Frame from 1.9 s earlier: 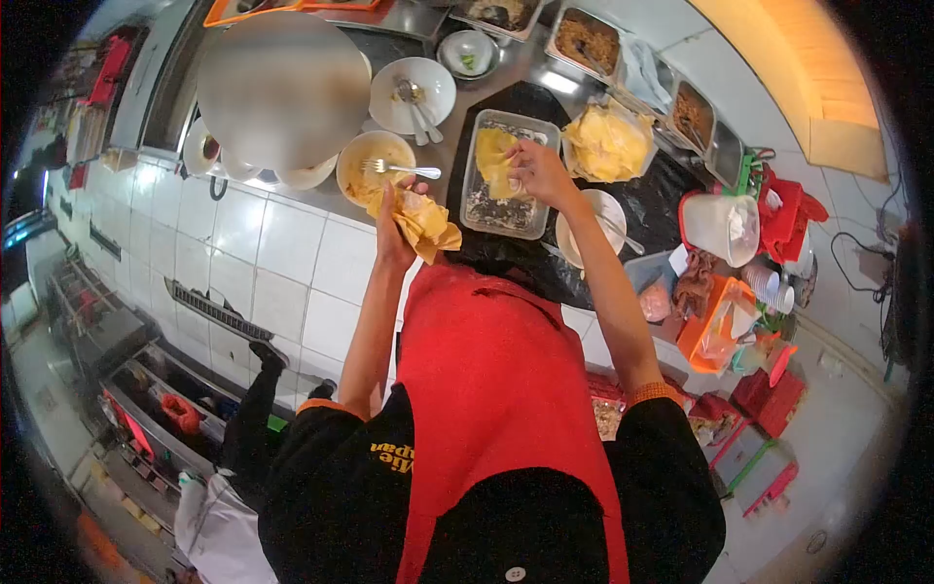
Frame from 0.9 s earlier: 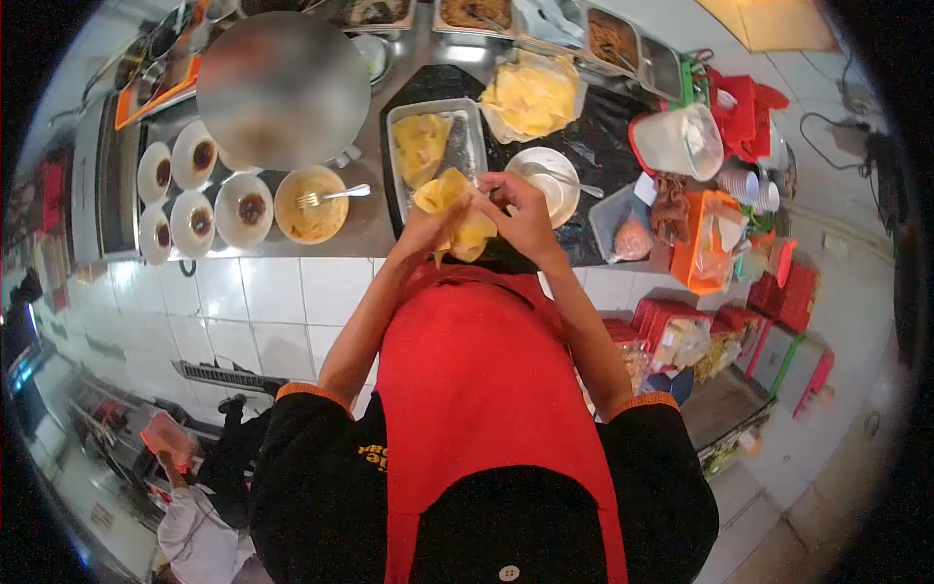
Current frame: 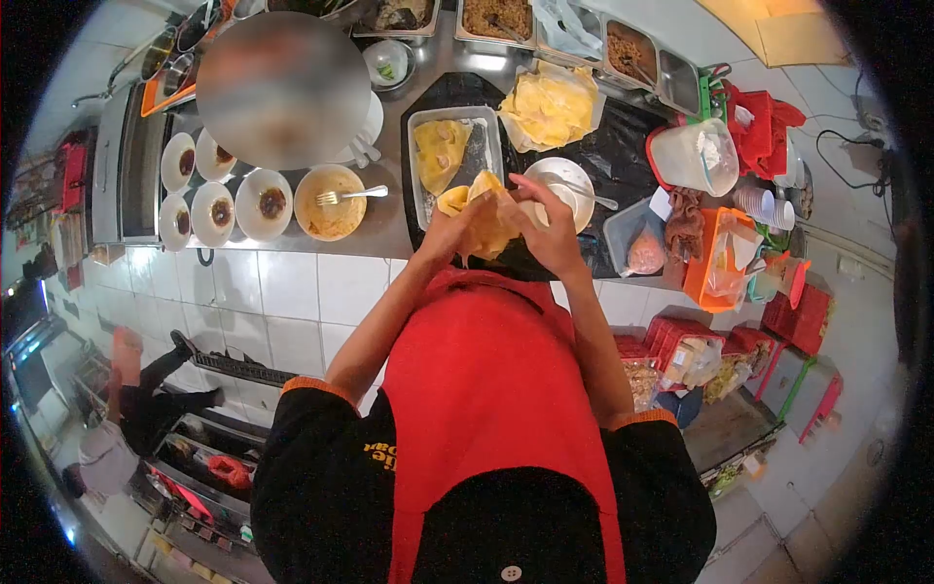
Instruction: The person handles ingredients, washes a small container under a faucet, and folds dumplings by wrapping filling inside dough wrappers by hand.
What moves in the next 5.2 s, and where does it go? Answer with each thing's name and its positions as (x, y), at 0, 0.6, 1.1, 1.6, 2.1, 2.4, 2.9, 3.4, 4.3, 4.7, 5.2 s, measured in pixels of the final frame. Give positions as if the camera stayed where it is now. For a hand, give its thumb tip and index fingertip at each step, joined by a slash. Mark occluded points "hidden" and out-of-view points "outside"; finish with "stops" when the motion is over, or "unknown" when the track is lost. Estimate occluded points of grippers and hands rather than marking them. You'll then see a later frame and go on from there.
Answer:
stack of yellow dough wrappers: (482, 213) (486, 210) (471, 209) (387, 244) (403, 225) (422, 204) (433, 196) (438, 193) (435, 202) (364, 234) (413, 213)
left hand: (486, 194)/(488, 195) (483, 179)/(486, 176) (485, 184)/(484, 179) (346, 216)/(363, 203) (362, 200)/(389, 178) (396, 179)/(426, 161) (446, 187)/(443, 175) (450, 181)/(449, 170) (442, 190)/(445, 184) (314, 217)/(328, 198) (383, 186)/(404, 159)
right hand: (506, 209)/(508, 182) (520, 197)/(525, 177) (502, 183)/(505, 160) (465, 166)/(460, 155) (430, 163)/(433, 148) (441, 192)/(436, 171) (460, 196)/(453, 172) (466, 193)/(462, 159) (462, 184)/(459, 166) (447, 186)/(446, 177) (435, 190)/(436, 171)

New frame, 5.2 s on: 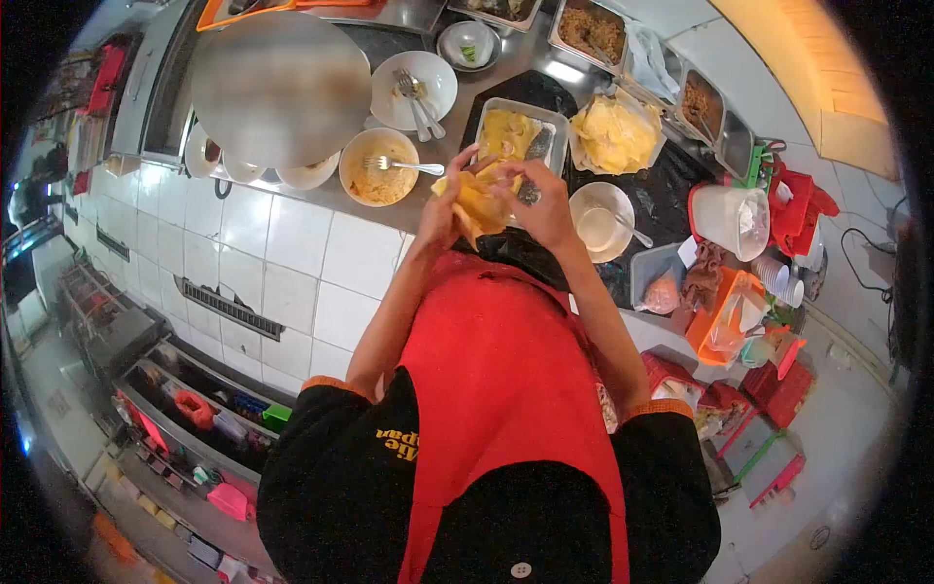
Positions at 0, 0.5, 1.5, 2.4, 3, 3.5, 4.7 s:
stack of yellow dough wrappers: (474, 203) (517, 200) (543, 216) (552, 225) (417, 211) (570, 176) (461, 196)
left hand: (454, 169)/(476, 146) (506, 158)/(539, 148) (561, 203)/(554, 200) (564, 205)/(564, 200) (406, 170)/(414, 166) (552, 211)/(547, 192) (448, 218)/(450, 221)
right hand: (502, 187)/(508, 169) (542, 203)/(550, 189) (582, 240)/(599, 214) (584, 209)/(593, 194) (535, 180)/(537, 172) (589, 165)/(597, 153) (504, 189)/(510, 170)

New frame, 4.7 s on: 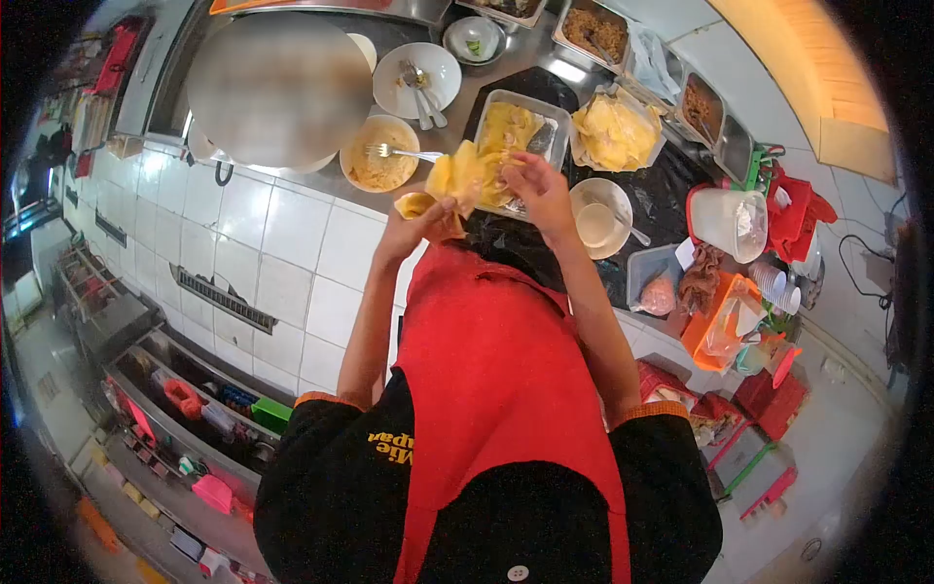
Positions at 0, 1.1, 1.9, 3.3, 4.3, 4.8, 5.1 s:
stack of yellow dough wrappers: (460, 181) (586, 211) (582, 195) (450, 223) (474, 208) (487, 199) (509, 198)
folded yellow dumpling: hidden hidden hidden (525, 136) (548, 132) stops
left hand: (447, 201)/(448, 205) (607, 214)/(603, 203) (601, 194)/(602, 185) (450, 182)/(456, 177) (476, 171)/(481, 166) (462, 169)/(491, 135) (489, 172)/(517, 139)
right hand: (503, 176)/(510, 158) (619, 224)/(640, 190) (619, 217)/(633, 198) (537, 125)/(529, 116) (526, 142)/(526, 118) (756, 220)/(765, 217) (740, 229)/(749, 228)

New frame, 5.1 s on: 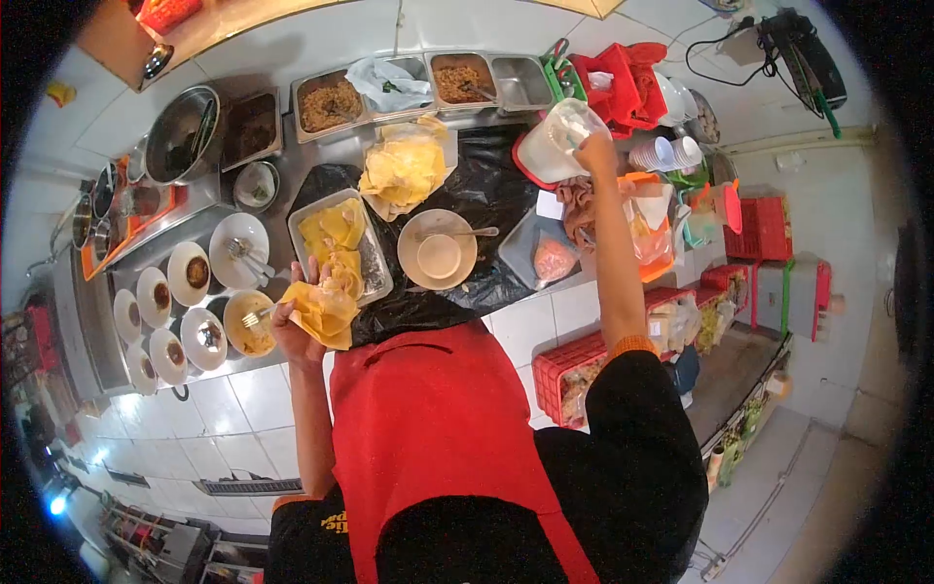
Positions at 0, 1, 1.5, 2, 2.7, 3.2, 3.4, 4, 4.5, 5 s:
stack of yellow dough wrappers: (321, 311) (278, 360) (285, 362) (287, 357) (290, 349) (290, 344) (301, 329) (342, 290) (346, 284) (350, 277)
blue-handled spoon: hidden (411, 232) (337, 254) (311, 224) (331, 256) (473, 158) (611, 149) (578, 159) stops
left hand: (290, 307)/(298, 263) (250, 372)/(245, 324) (261, 372)/(254, 327) (264, 365)/(258, 321) (265, 355)/(262, 311) (261, 349)/(265, 303) (270, 328)/(278, 286) (328, 287)/(334, 239) (347, 271)/(354, 252) (360, 264)/(355, 256)
right hand: (576, 143)/(585, 135) (438, 222)/(435, 217) (340, 247)/(343, 244) (311, 225)/(311, 221) (333, 248)/(336, 243) (524, 175)/(515, 174) (637, 162)/(629, 162) (373, 271)/(365, 251) (370, 273)/(365, 257) (441, 278)/(442, 258)

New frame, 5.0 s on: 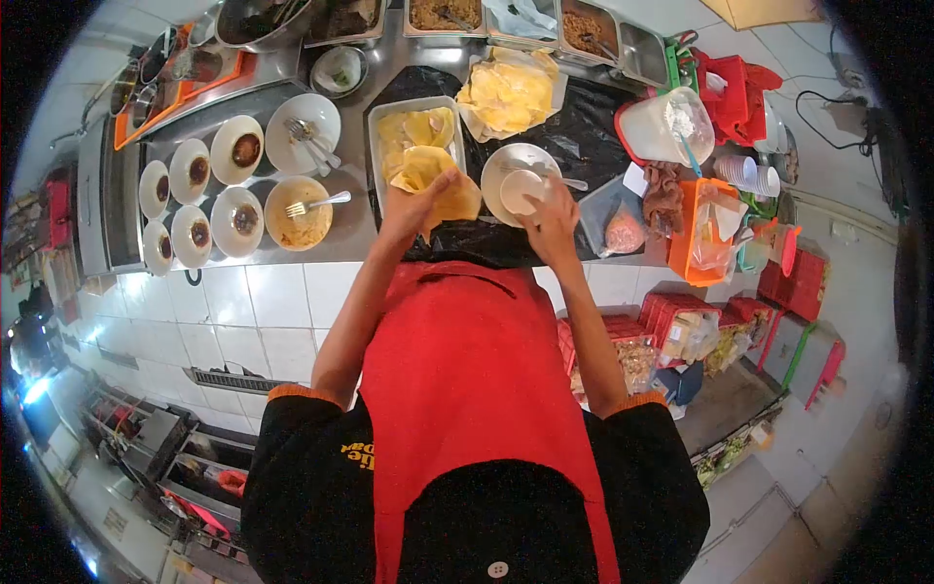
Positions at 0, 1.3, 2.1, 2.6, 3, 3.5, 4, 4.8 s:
stack of yellow dough wrappers: (436, 187) (448, 191) (339, 221) (378, 193) (389, 187) (401, 180) (415, 186) (346, 217)
left hand: (454, 176)/(447, 166) (457, 180)/(458, 171) (303, 205)/(313, 174) (339, 168)/(363, 144) (410, 175)/(408, 170) (407, 171)/(409, 167) (409, 159)/(423, 146) (320, 186)/(327, 173)
right hand: (522, 216)/(529, 196) (472, 173)/(477, 148) (427, 130)/(423, 115) (397, 183)/(385, 167) (416, 186)/(398, 156) (437, 187)/(430, 156) (440, 161)/(446, 137) (443, 151)/(436, 138)

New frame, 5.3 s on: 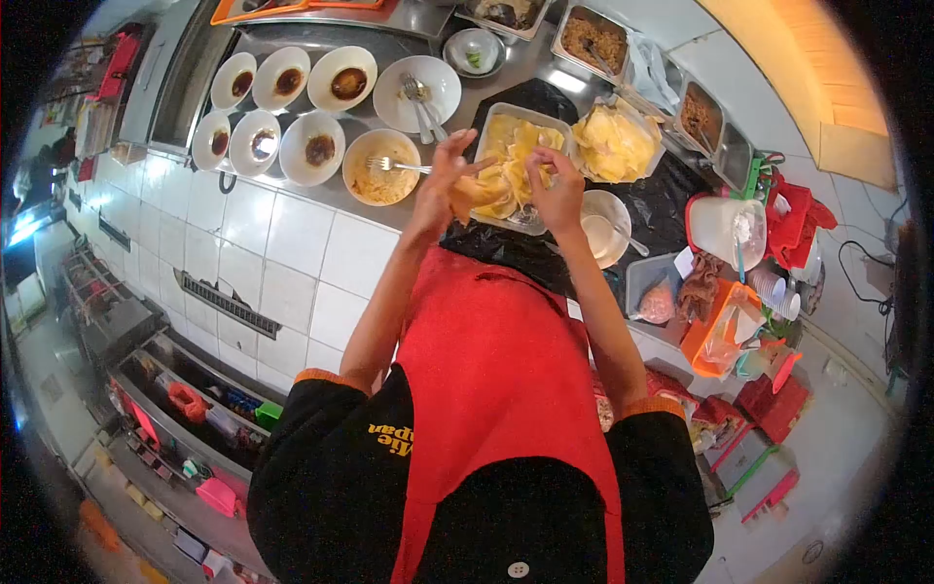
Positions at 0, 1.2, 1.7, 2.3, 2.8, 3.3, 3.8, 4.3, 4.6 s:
stack of yellow dough wrappers: (464, 196) (540, 211) (563, 228) (564, 226) (499, 206) (439, 212) (514, 200) (558, 216) (558, 211)
folded yellow dumpling: hidden hidden hidden hidden (561, 210) (512, 194) hidden hidden hidden
left hand: (463, 159)/(467, 133) (556, 198)/(548, 190) (576, 221)/(570, 216) (570, 192)/(574, 190) (510, 183)/(511, 180) (425, 166)/(435, 162) (515, 179)/(511, 138) (563, 200)/(562, 205) (548, 189)/(556, 203)
right hand: (530, 166)/(536, 149) (591, 252)/(607, 233) (578, 244)/(590, 214) (595, 212)/(602, 195) (573, 195)/(574, 180) (524, 185)/(527, 174) (517, 200)/(523, 177) (581, 223)/(591, 208) (587, 262)/(601, 243)

